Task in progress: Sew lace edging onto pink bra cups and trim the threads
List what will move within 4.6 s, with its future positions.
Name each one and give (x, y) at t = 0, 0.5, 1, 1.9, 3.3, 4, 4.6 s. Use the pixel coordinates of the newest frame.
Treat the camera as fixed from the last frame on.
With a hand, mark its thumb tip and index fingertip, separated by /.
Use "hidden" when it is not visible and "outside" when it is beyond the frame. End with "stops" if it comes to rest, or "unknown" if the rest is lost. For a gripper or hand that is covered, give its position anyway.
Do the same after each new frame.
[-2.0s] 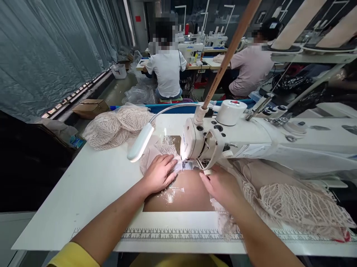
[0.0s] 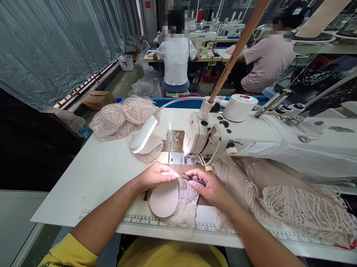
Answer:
dark metal thread snips: (194, 179) (189, 181) (189, 183) (192, 182) (189, 187) (175, 197) (189, 173)
pink bra cup with lace: (172, 199) (171, 201) (170, 202) (173, 207) (179, 221) (180, 226) (183, 220)
pink bra cup with lace: (150, 148) (150, 148) (150, 148) (150, 148) (150, 148) (152, 156) (145, 192)
left hand: (178, 178)/(180, 178) (180, 183)/(182, 183) (181, 186)/(180, 190) (168, 192)/(178, 181) (183, 190)/(181, 191) (160, 155)/(160, 146) (159, 166)/(155, 167)
right hand: (190, 181)/(185, 177) (186, 181)/(181, 181) (184, 186)/(180, 182) (187, 185)/(187, 189) (184, 190)/(181, 187) (179, 200)/(170, 199) (182, 177)/(180, 168)

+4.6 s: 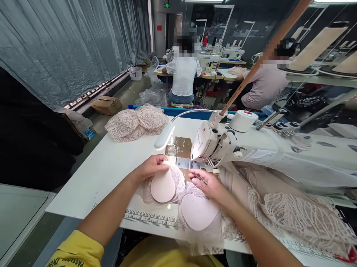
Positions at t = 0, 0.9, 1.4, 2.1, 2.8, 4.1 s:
dark metal thread snips: (197, 176) (190, 173) (189, 182) (187, 181) (187, 178) (185, 179)
pink bra cup with lace: (164, 185) (165, 199) (166, 199) (167, 201) (161, 195) (165, 197)
left hand: (171, 167)/(166, 168) (180, 183)/(180, 184) (181, 185)/(179, 187) (183, 186)/(179, 190) (170, 180)/(167, 180) (182, 183)/(181, 184)
right hand: (191, 179)/(188, 171) (192, 174)/(184, 171) (185, 184)/(182, 182) (184, 181)/(183, 182) stops

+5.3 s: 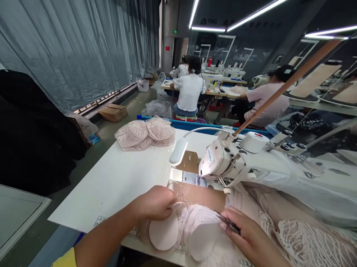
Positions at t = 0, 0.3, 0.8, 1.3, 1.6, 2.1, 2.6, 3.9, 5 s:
dark metal thread snips: (229, 223) (183, 191) (204, 204) (223, 215) (270, 240) (328, 246) outside (240, 250) (211, 215)
pink bra cup with lace: (204, 234) (166, 205) (156, 128) stops
pink bra cup with lace: (164, 231) (136, 201) (132, 131) stops
pink bra cup with lace: hidden hidden hidden hidden (247, 221) (276, 230) (285, 244) (154, 219) (155, 213)
pink bra cup with lace: hidden hidden hidden hidden hidden hidden hidden (135, 181) (112, 203)
left hand: (166, 209)/(164, 212) (136, 184)/(135, 191) (138, 131)/(140, 126) (147, 162)/(148, 151) (193, 220)/(195, 215) (285, 264)/(275, 254) (317, 239)/(290, 231) (160, 216)/(162, 199) (124, 185)/(126, 168)
right hand: (220, 221)/(224, 230) (179, 191)/(176, 198) (161, 136)/(157, 129) (222, 216)/(216, 213) (264, 238)/(260, 239) (308, 236)/(310, 239) outside/(312, 266) (239, 244)/(218, 230) (214, 217)/(210, 208)

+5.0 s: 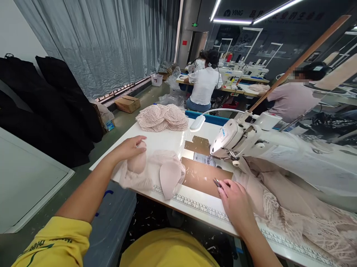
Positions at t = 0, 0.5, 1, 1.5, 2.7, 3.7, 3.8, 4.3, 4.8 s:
dark metal thread snips: (219, 185) (230, 191) stops
pink bra cup with lace: (170, 176) (194, 187) (213, 211) (207, 245) (198, 217) (198, 212) (198, 213) (198, 207) (210, 198)
pink bra cup with lace: (134, 166) (138, 158) stops
left hand: (148, 149)/(148, 140) (190, 215)/(191, 218) (217, 223)/(212, 220) (200, 254)/(207, 212) (190, 193)/(190, 199) (188, 203)/(191, 204) (190, 205)/(193, 205) (173, 179)/(184, 188) (189, 225)/(180, 231)
right hand: (221, 187)/(217, 183) (187, 226)/(185, 193) (218, 210)/(215, 210) (200, 237)/(199, 241) unknown

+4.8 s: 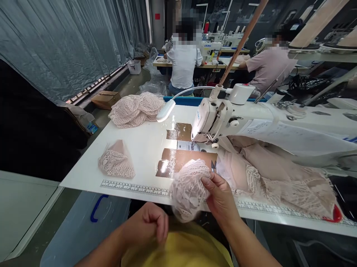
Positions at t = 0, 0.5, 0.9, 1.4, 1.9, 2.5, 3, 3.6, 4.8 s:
pink bra cup with lace: (190, 188) (176, 200) (181, 192) (184, 189) (185, 186) (178, 150) (179, 155) (178, 148) (168, 150)
left hand: (170, 223)/(161, 231) (176, 200)/(176, 197) (180, 183)/(180, 182) (185, 173)/(184, 179) (186, 166)/(180, 173) (191, 159)/(191, 162) (194, 156)/(194, 158) (192, 151)/(195, 150) (180, 153)/(181, 144)
right hand: (198, 180)/(199, 183) (182, 190)/(184, 197) (183, 180)/(187, 187) (188, 174)/(189, 178) (190, 169)/(193, 176) (203, 156)/(195, 159) (199, 161)/(193, 159) (202, 158)/(193, 154) (200, 155)/(193, 153)

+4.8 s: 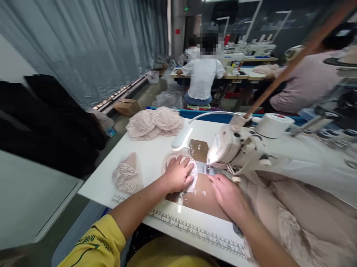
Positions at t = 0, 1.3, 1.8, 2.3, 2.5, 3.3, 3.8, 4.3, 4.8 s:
pink bra cup with lace: (180, 171) (159, 175) (132, 171) stops
pink bra cup with lace: (128, 175) (229, 236) (180, 211) (183, 226) (182, 247) (187, 256) (181, 227) (180, 229) (186, 229)
left hand: (192, 177)/(194, 166) (165, 191)/(165, 182) (171, 242)/(190, 225) unknown
right hand: (216, 183)/(207, 177) (220, 239)/(215, 223) (197, 246)/(192, 249) (196, 233)/(198, 237) (192, 245)/(189, 243) (193, 239)/(188, 233) (203, 240)/(204, 239) (194, 232)/(196, 224) (199, 234)/(201, 239)

